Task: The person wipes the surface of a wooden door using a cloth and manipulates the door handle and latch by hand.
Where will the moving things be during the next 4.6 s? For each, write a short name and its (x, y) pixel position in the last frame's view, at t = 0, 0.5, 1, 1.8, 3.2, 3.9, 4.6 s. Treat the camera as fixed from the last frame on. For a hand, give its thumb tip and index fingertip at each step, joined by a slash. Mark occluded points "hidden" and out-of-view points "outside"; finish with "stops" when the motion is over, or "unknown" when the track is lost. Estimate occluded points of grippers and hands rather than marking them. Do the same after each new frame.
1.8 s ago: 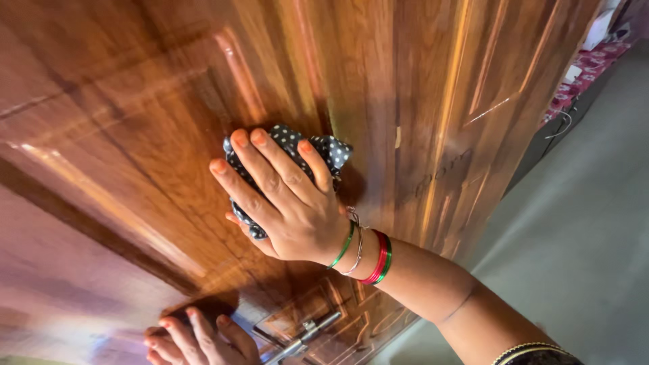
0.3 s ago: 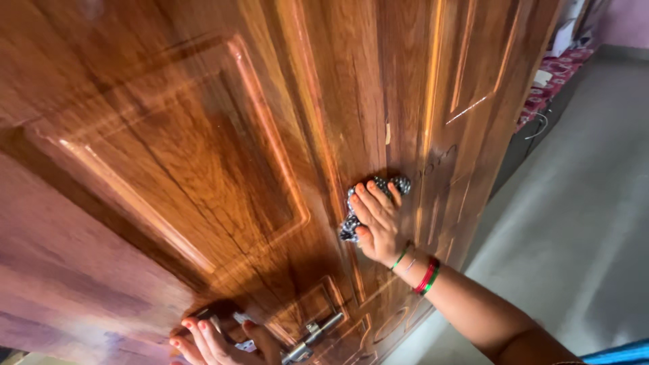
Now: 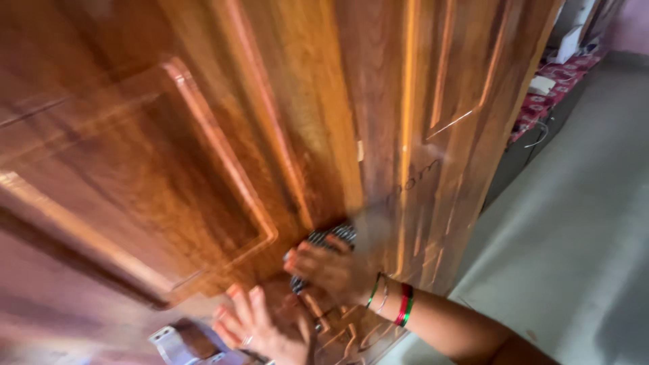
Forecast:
dark polka-dot cloth: (322, 248) (413, 183) (390, 200) (400, 183) (385, 197) (506, 65) (377, 157)
left hand: (292, 302)/(253, 288) (312, 249)/(289, 241) (312, 255)/(288, 248) (312, 257)/(286, 250) (312, 257)/(284, 249) (306, 262)/(276, 254) (310, 258)/(283, 252)
right hand: (308, 292)/(294, 265) (410, 193)/(421, 164) (382, 219)/(379, 191) (394, 196)/(397, 166) (377, 217)/(384, 184) (512, 61)/(537, 35) (351, 189)/(357, 148)

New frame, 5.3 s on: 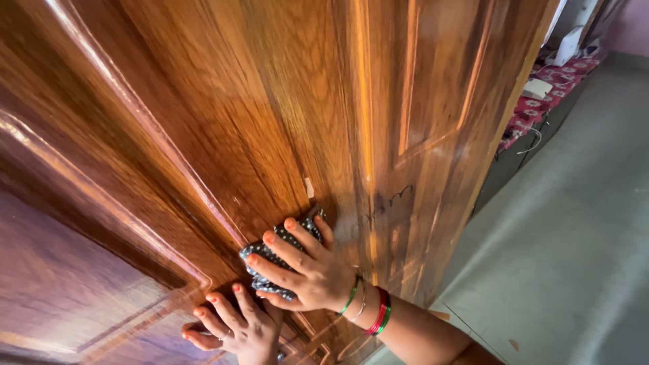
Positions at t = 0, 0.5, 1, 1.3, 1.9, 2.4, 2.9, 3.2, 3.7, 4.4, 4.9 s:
dark polka-dot cloth: (281, 253) (408, 181) (345, 226) (394, 192) (366, 204) (321, 247) (352, 209) (326, 246) (382, 192) (385, 197) (330, 227)
left hand: (261, 291)/(235, 283) (267, 289)/(235, 287) (267, 287)/(235, 285) (268, 288)/(236, 284) (271, 292)/(239, 290) (269, 291)/(238, 288) (268, 289)/(236, 287) (268, 289)/(238, 286) (263, 289)/(233, 286) outside outside
right hand: (263, 301)/(253, 262) (402, 180)/(427, 152) (340, 238)/(352, 206) (393, 192)/(415, 166) (362, 210)/(379, 180) (311, 275)/(304, 245) (348, 222)/(368, 186) (312, 275)/(311, 238) (377, 196)/(402, 165) (379, 196)/(409, 165) (324, 227)/(352, 190)

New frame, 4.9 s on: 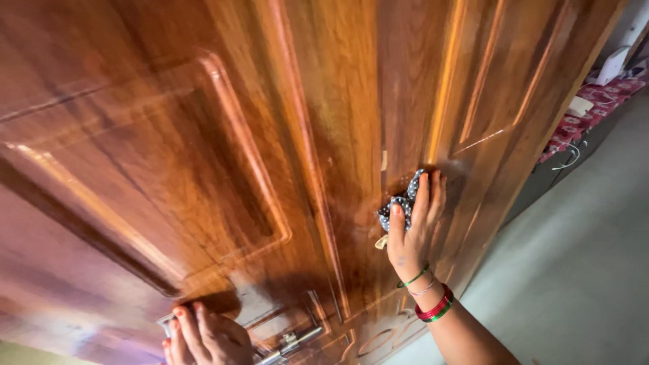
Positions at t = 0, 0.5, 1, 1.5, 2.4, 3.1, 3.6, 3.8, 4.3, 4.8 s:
dark polka-dot cloth: (401, 205) (306, 251) (230, 295) (218, 273) (405, 195) (492, 133) (352, 186) (283, 224) (369, 176) (520, 117)
left hand: (207, 316)/(198, 306) (208, 333)/(209, 309) (219, 336)/(211, 320) (222, 340)/(215, 325) (317, 264)/(290, 252) (320, 260)/(283, 252) (332, 266)/(292, 261) (334, 264)/(296, 257) (334, 264)/(296, 258) (327, 260)/(286, 254)
right hand: (396, 204)/(425, 174) (294, 281)/(307, 231) (206, 331)/(196, 306) (205, 301)/(192, 264) (399, 208)/(405, 175) (501, 133)/(531, 104) (334, 217)/(348, 169) (260, 269)/(259, 226) (350, 201)/(358, 154) (528, 115)/(554, 86)

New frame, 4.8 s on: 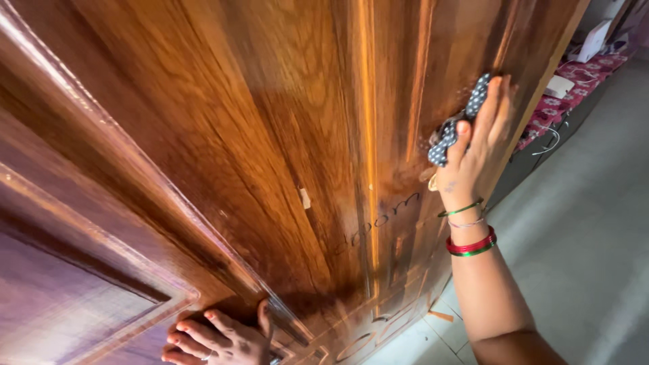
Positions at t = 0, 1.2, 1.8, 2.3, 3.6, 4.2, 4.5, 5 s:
dark polka-dot cloth: (459, 122) (111, 264) (473, 82) (415, 193) (161, 353) outside (219, 251) (321, 176)
left hand: (266, 300)/(206, 312) (270, 310)/(218, 321) (269, 303)/(212, 314) (264, 310)/(208, 320) (228, 322)/(186, 317) (50, 211)/outside (261, 223)/(223, 197) unknown
right hand: (467, 121)/(496, 80) (96, 328)/(37, 269) (486, 88)/(516, 39) (420, 193)/(448, 166) (368, 215)/(394, 171) stops

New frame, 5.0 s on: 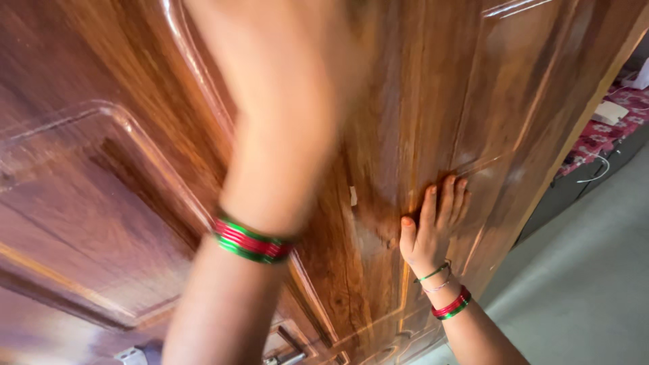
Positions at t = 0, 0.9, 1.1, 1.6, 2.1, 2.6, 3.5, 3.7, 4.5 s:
dark polka-dot cloth: (372, 177) (516, 94) (486, 101) (220, 118) (277, 247) (306, 100) (309, 229) (354, 272) (250, 263)

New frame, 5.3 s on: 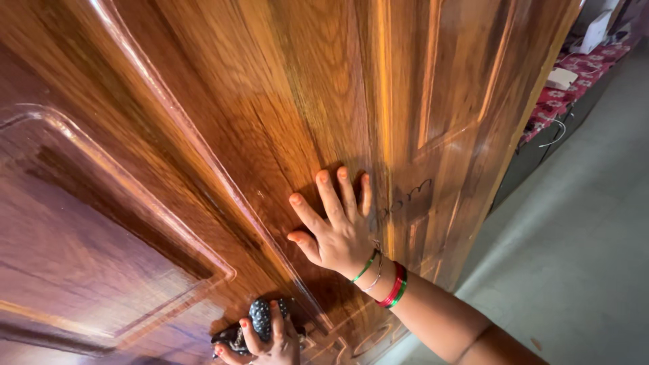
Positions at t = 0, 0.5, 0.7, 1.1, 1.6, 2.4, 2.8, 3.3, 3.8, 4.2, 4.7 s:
dark polka-dot cloth: (256, 326) (95, 257) (174, 270) (269, 283) (56, 118) (227, 316) (86, 255) (304, 273) (286, 221) (305, 227) (287, 256)
left hand: (286, 310)/(274, 304) (157, 257)/(110, 235) (202, 249)/(188, 249) (294, 275)/(284, 263) (129, 136)/(60, 102) (259, 296)/(237, 292) (142, 238)/(88, 241) (330, 276)/(323, 263) (330, 233)/(303, 200) (307, 286)/(305, 227) (242, 286)/(204, 275)
right hand: (292, 238)/(292, 196) (297, 235)/(317, 186) (303, 230)/(318, 190) (307, 224)/(326, 181) (315, 225)/(332, 178) (323, 226)/(331, 189) (325, 226)/(332, 190) (328, 224)/(333, 194) (353, 258)/(361, 225) (296, 272)/(294, 239) (257, 300)/(253, 259)

